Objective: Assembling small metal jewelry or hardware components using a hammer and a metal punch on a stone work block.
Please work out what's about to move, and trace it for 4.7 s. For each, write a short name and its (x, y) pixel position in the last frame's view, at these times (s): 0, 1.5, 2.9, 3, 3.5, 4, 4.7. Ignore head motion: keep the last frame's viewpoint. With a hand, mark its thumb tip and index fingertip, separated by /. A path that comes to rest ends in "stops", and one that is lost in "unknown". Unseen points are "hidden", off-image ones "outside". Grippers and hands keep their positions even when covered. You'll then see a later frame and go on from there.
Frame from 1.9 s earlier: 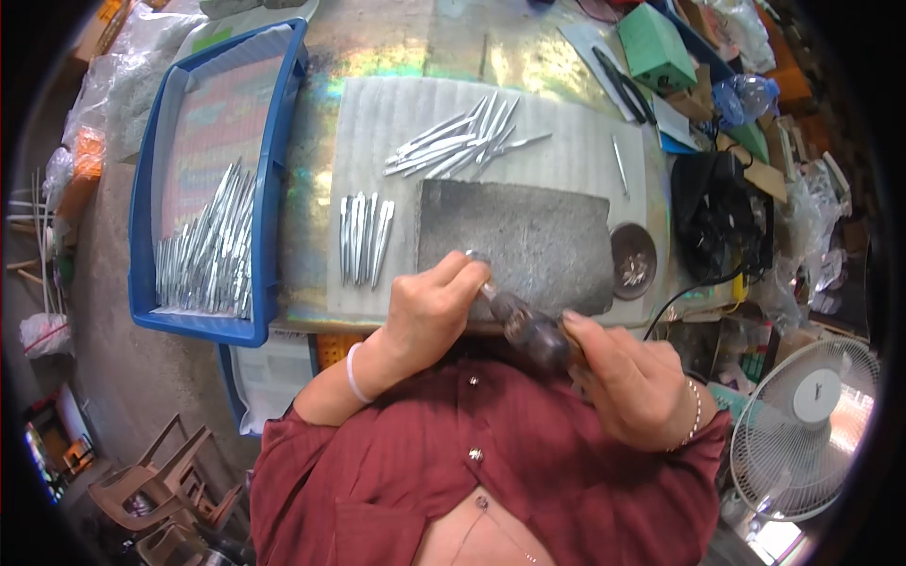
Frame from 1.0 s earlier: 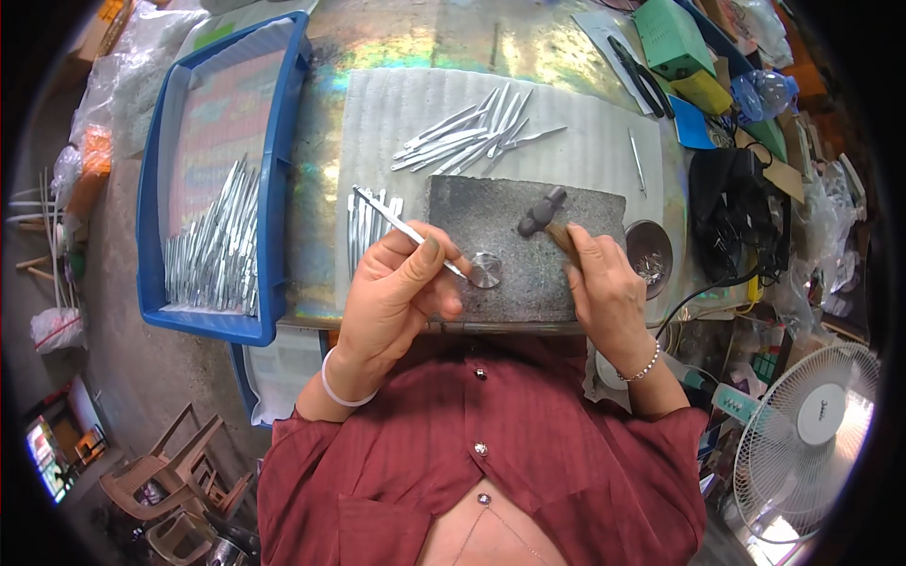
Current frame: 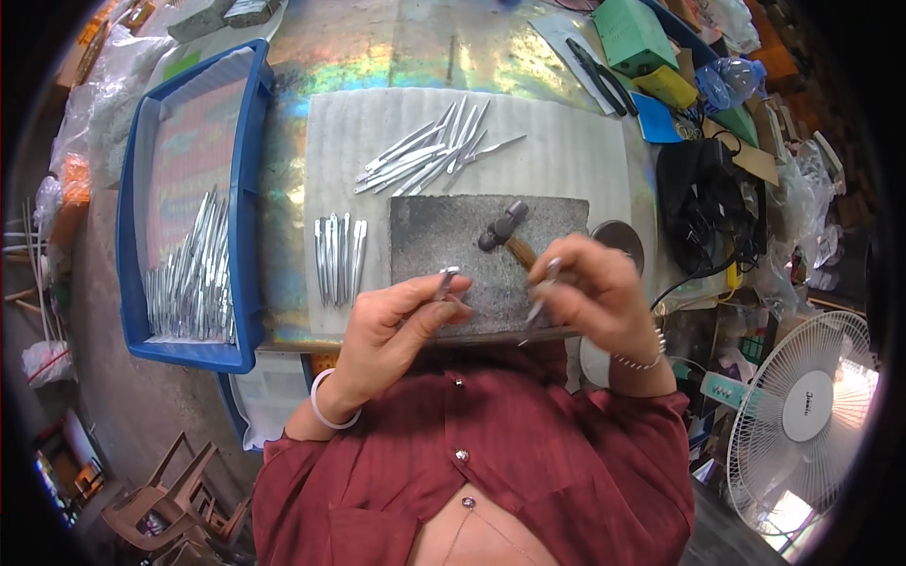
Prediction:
flat silver metal strip: (444, 286) hidden (463, 361) (465, 361) (494, 344) (504, 329) (407, 271)
slim pointed metal rod: (539, 300) (478, 317) (469, 353) (473, 351) (505, 334) (512, 321) (606, 168)
left hand: (447, 304)/(460, 281) (463, 342)/(470, 330) (479, 331)/(459, 345) (484, 330)/(462, 344) (520, 316)/(492, 330) (536, 310)/(511, 322) (376, 265)/(381, 256)
right hand: (542, 293)/(541, 275) (469, 332)/(478, 317) (479, 289)/(481, 305) (484, 289)/(485, 303) (525, 276)/(523, 290) (543, 264)/(538, 278) (521, 249)/(509, 205)

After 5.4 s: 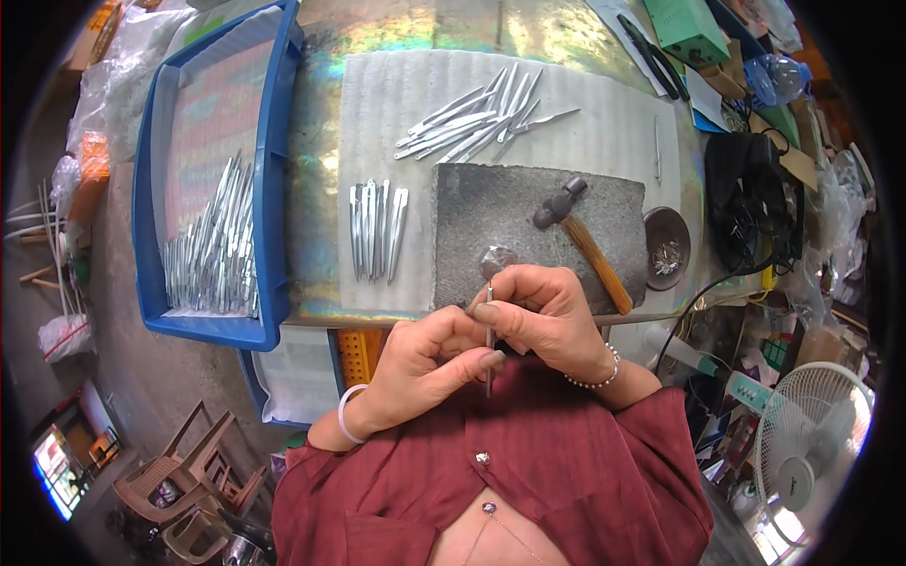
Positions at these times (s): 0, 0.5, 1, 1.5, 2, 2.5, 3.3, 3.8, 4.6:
flat silver metal strip: (490, 340) (477, 328) (478, 336) (481, 335) (472, 339) (479, 338) (469, 351) (467, 347) (377, 207)
left hand: (488, 355)/(482, 348) (479, 345)/(475, 336) (487, 352)/(466, 348) (479, 345)/(490, 336) (477, 350)/(464, 345) (490, 367)/(463, 351) (481, 362)/(464, 353) (465, 352)/(471, 341) (388, 211)/(376, 192)
right hand: (484, 310)/(480, 312) (470, 298)/(463, 301) (483, 295)/(463, 304) (470, 304)/(474, 310) (477, 298)/(470, 297) (485, 309)/(474, 308) (471, 312)/(467, 310) (476, 304)/(480, 308) (526, 299)/(522, 285)

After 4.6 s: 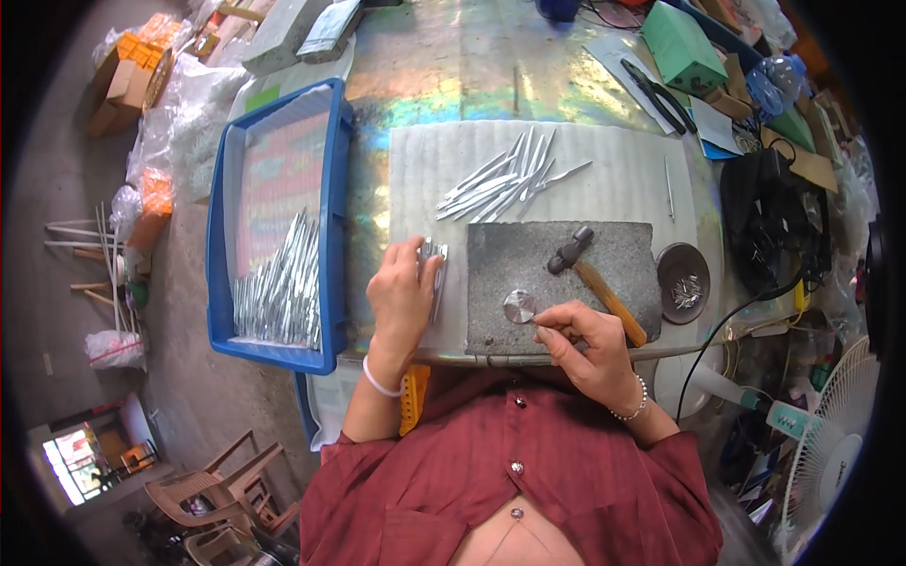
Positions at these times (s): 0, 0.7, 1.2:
left hand: (434, 261)/(424, 245) outside unknown

